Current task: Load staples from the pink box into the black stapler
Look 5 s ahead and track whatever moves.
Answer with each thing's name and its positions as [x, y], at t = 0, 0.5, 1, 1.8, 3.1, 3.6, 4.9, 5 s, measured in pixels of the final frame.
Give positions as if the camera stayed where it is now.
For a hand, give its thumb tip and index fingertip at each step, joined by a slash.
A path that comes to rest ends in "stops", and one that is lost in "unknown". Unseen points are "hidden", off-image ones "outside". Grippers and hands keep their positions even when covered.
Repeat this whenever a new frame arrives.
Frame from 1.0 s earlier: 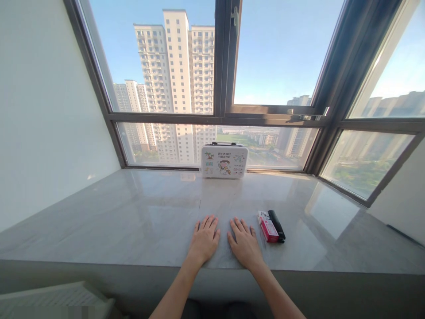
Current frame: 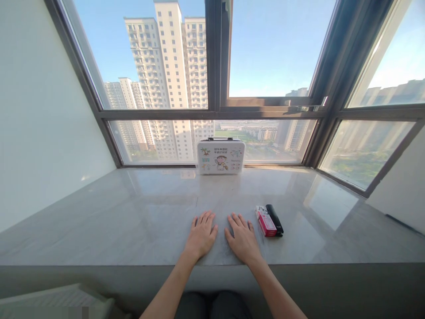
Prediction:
black stapler: [275, 220] [275, 220] [267, 220] [225, 227] [234, 227] [217, 228] [230, 227] [230, 225]
pink staple box: [270, 234] [270, 234] [260, 236] hidden [204, 235] [218, 247] [220, 241] [217, 242]
pink staple box: [268, 223] [268, 223] [259, 225] [206, 228] [186, 219] stops
small white printed box: [262, 211] [262, 211] [255, 211] [211, 216] [213, 211] stops
left hand: [216, 227]/[217, 216] [252, 214]/[250, 220] [256, 213]/[254, 219] [211, 230]/[205, 225] [210, 235]/[204, 230] [224, 258]/[224, 237] [212, 251]/[213, 237] [213, 250]/[213, 238]
right hand: [229, 229]/[229, 216] [281, 213]/[279, 207] [266, 214]/[261, 219] [227, 220]/[228, 216] [234, 226]/[236, 219] [215, 228]/[218, 222] [228, 229]/[227, 227] [223, 228]/[221, 227]

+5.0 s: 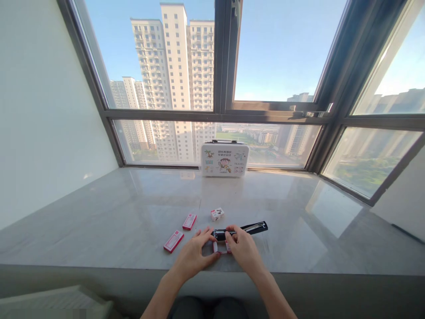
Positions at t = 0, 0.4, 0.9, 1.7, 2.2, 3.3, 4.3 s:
black stapler: [238, 232] [238, 232] [238, 232] [239, 231] [231, 229] [226, 229] [227, 233]
pink staple box: [222, 247] [219, 247] [218, 247] [229, 246] [229, 246] [189, 239] [218, 238]
pink staple box: [173, 241] [173, 241] [173, 241] [173, 241] [173, 241] [183, 240] hidden
pink staple box: [190, 222] [190, 222] [190, 222] [190, 222] [190, 222] [190, 220] [211, 221]
silver strip of staples: [228, 234] [222, 235] [217, 239] hidden hidden hidden hidden
left hand: [218, 255]/[218, 243] [218, 255]/[218, 242] [216, 256]/[218, 243] [221, 238]/[220, 247] [226, 238]/[224, 237] [192, 237]/[193, 226] [220, 236]/[221, 224]
right hand: [228, 233]/[227, 232] [222, 233]/[222, 232] [219, 240]/[219, 241] [239, 240]/[249, 256] [234, 221]/[236, 221] [226, 231]/[229, 227] [227, 231]/[223, 230]

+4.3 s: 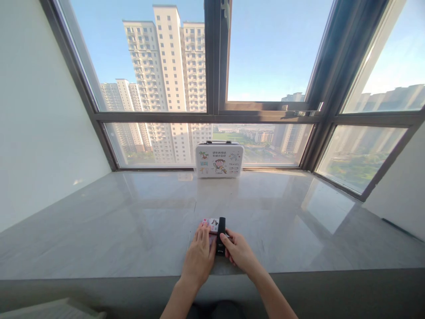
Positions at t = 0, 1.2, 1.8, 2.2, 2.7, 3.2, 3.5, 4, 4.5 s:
black stapler: [221, 236] [182, 233] stops
pink staple box: [212, 241] hidden [173, 240] stops
pink staple box: [205, 224] [171, 221] stops
small white printed box: [214, 224] [177, 221] stops
left hand: [215, 239]/[215, 226] [173, 232]/[178, 222] [223, 239]/[224, 225] [223, 237]/[220, 223] [221, 237]/[220, 223] [221, 235]/[221, 222] stops
right hand: [221, 233]/[218, 232] [181, 237]/[181, 232] [234, 234]/[233, 218] [234, 236]/[235, 221] [231, 236]/[233, 221] unknown

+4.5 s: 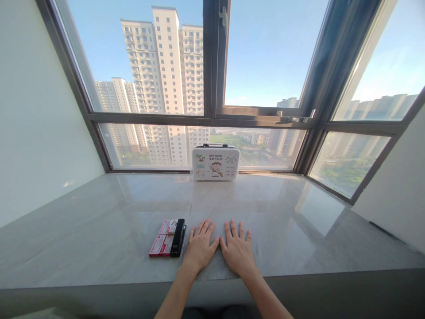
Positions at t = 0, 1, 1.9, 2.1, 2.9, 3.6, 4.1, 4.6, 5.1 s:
black stapler: [178, 237] [178, 237] [181, 233] [203, 233] [229, 231] stops
pink staple box: [167, 245] [167, 245] [167, 245] [167, 245] [167, 245] [221, 249] [219, 250] [223, 249] [226, 250]
left hand: [217, 238]/[217, 224] [217, 242]/[216, 227] [211, 291]/[218, 271] [204, 261]/[209, 253] [201, 248]/[199, 233] [216, 255]/[219, 240] [215, 257]/[216, 237] [215, 256]/[214, 238] [207, 240]/[208, 240]

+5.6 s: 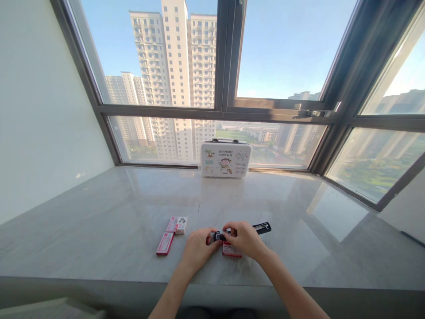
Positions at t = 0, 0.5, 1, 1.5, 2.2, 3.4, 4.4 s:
black stapler: [239, 232] [240, 233] [232, 233] [233, 234] [244, 245] [240, 244] [240, 244]
pink staple box: [232, 251] [232, 251] [232, 251] [232, 251] [231, 255] [232, 264] [232, 264]
pink staple box: [165, 243] [165, 243] [165, 243] [165, 243] [165, 243] [228, 248] [231, 250]
pink staple box: [172, 224] [172, 224] [172, 224] [172, 224] [172, 224] [172, 224] [176, 249]
left hand: [221, 240]/[219, 235] [221, 240]/[218, 235] [222, 241]/[219, 236] [218, 244]/[222, 233] [229, 269]/[229, 234] [226, 260]/[225, 235] [176, 261]/[174, 249]
right hand: [225, 233]/[224, 232] [231, 241]/[233, 240] [237, 225]/[238, 223] [233, 234]/[237, 232] [245, 238]/[239, 238] [243, 244]/[241, 240] [242, 244]/[241, 240]

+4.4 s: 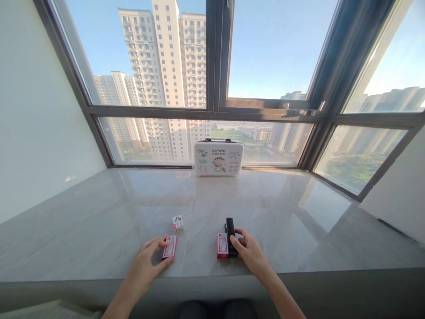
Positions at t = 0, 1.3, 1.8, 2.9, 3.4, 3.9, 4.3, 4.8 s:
black stapler: [231, 237] [232, 237] [232, 234] [227, 231] [251, 224] [265, 223] stops
pink staple box: [222, 256] [225, 255] [224, 252] [220, 251] [246, 239] [261, 237] stops
pink staple box: [222, 244] [225, 252] [223, 249] [220, 247] [245, 237] [260, 235] stops
pink staple box: [170, 246] [223, 241] [223, 237] [219, 236] [243, 227] [258, 225] stops
small white printed box: [178, 222] [178, 222] [178, 222] [217, 221] [240, 215] [253, 213] stops
left hand: [170, 257]/[168, 246] [224, 237]/[220, 252] [206, 221]/[206, 237] [218, 219]/[212, 238] [241, 212]/[239, 232] [248, 208]/[251, 224] [202, 212]/[206, 215] [208, 236]/[211, 222]
right hand: [232, 236]/[232, 233] [230, 259]/[227, 244] [229, 258]/[229, 239] [224, 253]/[223, 242] [249, 242]/[248, 237] [268, 240]/[265, 227] [270, 255]/[280, 267] [223, 236]/[223, 237]

